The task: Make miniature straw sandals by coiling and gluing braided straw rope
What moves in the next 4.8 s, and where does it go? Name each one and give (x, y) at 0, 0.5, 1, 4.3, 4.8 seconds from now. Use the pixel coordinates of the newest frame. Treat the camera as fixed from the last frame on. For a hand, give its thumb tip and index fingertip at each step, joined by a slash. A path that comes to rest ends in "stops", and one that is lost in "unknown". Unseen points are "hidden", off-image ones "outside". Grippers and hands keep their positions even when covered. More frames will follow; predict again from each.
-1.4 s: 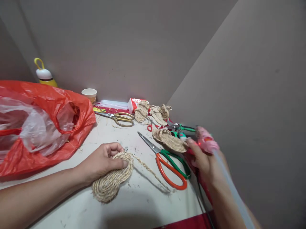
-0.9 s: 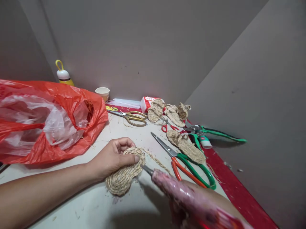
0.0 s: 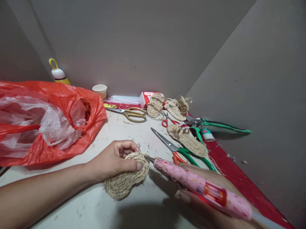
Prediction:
pink hot glue gun: (198, 186) (196, 185) (204, 188) (149, 207) (149, 207)
coiled straw rope sole: (127, 176) (127, 176) (128, 174) (109, 173) (113, 184)
left hand: (147, 167)/(138, 157) (147, 169)/(139, 160) (146, 165)/(138, 156) (131, 152)/(119, 143) (140, 164)/(129, 151)
right hand: (173, 190)/(166, 187) (169, 189)/(160, 177) (170, 190)/(161, 177) unknown

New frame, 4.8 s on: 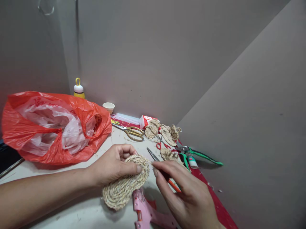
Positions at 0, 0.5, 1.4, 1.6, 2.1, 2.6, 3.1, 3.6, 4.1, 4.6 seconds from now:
coiled straw rope sole: (126, 183) (129, 183) (131, 183) (132, 182) (133, 178) (133, 177) (133, 177) (129, 173) (139, 165) (142, 162)
left hand: (146, 170)/(138, 161) (147, 171)/(143, 158) (147, 168)/(139, 156) (147, 168)/(140, 157) (145, 162)/(136, 153) (144, 161)/(135, 152) (143, 160)/(133, 149) (138, 155)/(131, 144) (123, 131)/(126, 139) (139, 150)/(135, 151)
right hand: (159, 172)/(151, 167) (162, 174)/(154, 172) (153, 172)/(148, 167) (152, 172)/(150, 167) (153, 172)/(151, 168) (151, 173)/(150, 169) (147, 173)/(146, 173) (139, 178)/(140, 166) (149, 171)/(151, 159) (150, 167)/(152, 156)

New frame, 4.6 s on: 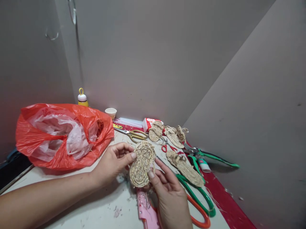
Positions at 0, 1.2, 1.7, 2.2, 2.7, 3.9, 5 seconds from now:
coiled straw rope sole: (142, 165) (136, 171) (127, 173) (131, 184) (130, 185) (138, 180) (147, 205)
left hand: (137, 152)/(134, 154) (139, 157)/(139, 150) (138, 162)/(135, 157) (143, 176)/(141, 170) (145, 175)/(141, 169) (144, 174)/(142, 157) (141, 180)/(155, 169)
right hand: (150, 170)/(154, 159) (146, 178)/(147, 165) (143, 178)/(142, 171) (148, 174)/(148, 176) (147, 174)/(147, 175) (139, 180)/(133, 174) (151, 210)/(134, 194)

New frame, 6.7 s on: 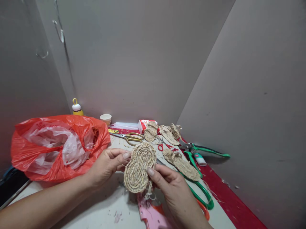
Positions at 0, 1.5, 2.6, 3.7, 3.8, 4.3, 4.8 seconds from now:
coiled straw rope sole: (140, 168) (149, 183) (141, 171) (143, 175) (145, 174) (149, 175) (146, 178)
left hand: (131, 156)/(133, 161) (138, 176)/(138, 178) (132, 166)/(132, 169) (132, 175)/(135, 181) (132, 174)/(135, 178) (130, 162)/(129, 168) (138, 172)/(134, 177)
right hand: (146, 169)/(143, 177) (140, 175)/(136, 176) (147, 172)/(139, 169) (141, 177)/(141, 193) (142, 176)/(139, 189) (143, 174)/(136, 185) (141, 178)/(134, 189)

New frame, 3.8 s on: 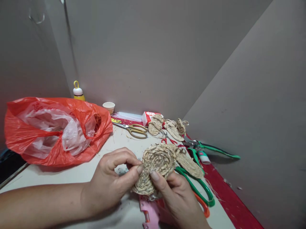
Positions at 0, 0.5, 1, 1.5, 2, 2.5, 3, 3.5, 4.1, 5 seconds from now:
coiled straw rope sole: (153, 169) (157, 171) (154, 174) (155, 175) (158, 176) (155, 181) (157, 182) (157, 182) (156, 186) (135, 172)
left hand: (138, 168)/(141, 173) (137, 155)/(134, 162) (145, 167)/(140, 172) (146, 169)/(141, 174) (144, 170)/(140, 170) (146, 175)/(140, 176) (146, 177)/(141, 175) (145, 174)/(137, 168) (147, 182)/(139, 173) (148, 169)/(145, 172)
right hand: (150, 171)/(144, 184) (152, 170)/(142, 180) (149, 174)/(139, 184) (149, 176)/(139, 187) (152, 177)/(140, 182) (149, 179)/(139, 189) (150, 180)/(143, 189) (152, 181)/(138, 181) (152, 187)/(144, 197) (145, 177)/(135, 189)

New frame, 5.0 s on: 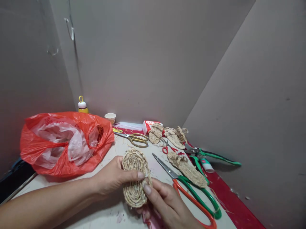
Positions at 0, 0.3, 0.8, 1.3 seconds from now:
coiled straw rope sole: (135, 179) (131, 166) (132, 170) (130, 174)
left hand: (146, 175)/(145, 178) (140, 163)/(140, 168) (140, 166)/(141, 170) (141, 170)/(142, 174)
right hand: (144, 183)/(136, 196) (150, 175)/(145, 176) (147, 175)/(150, 181) (142, 177)/(146, 184)

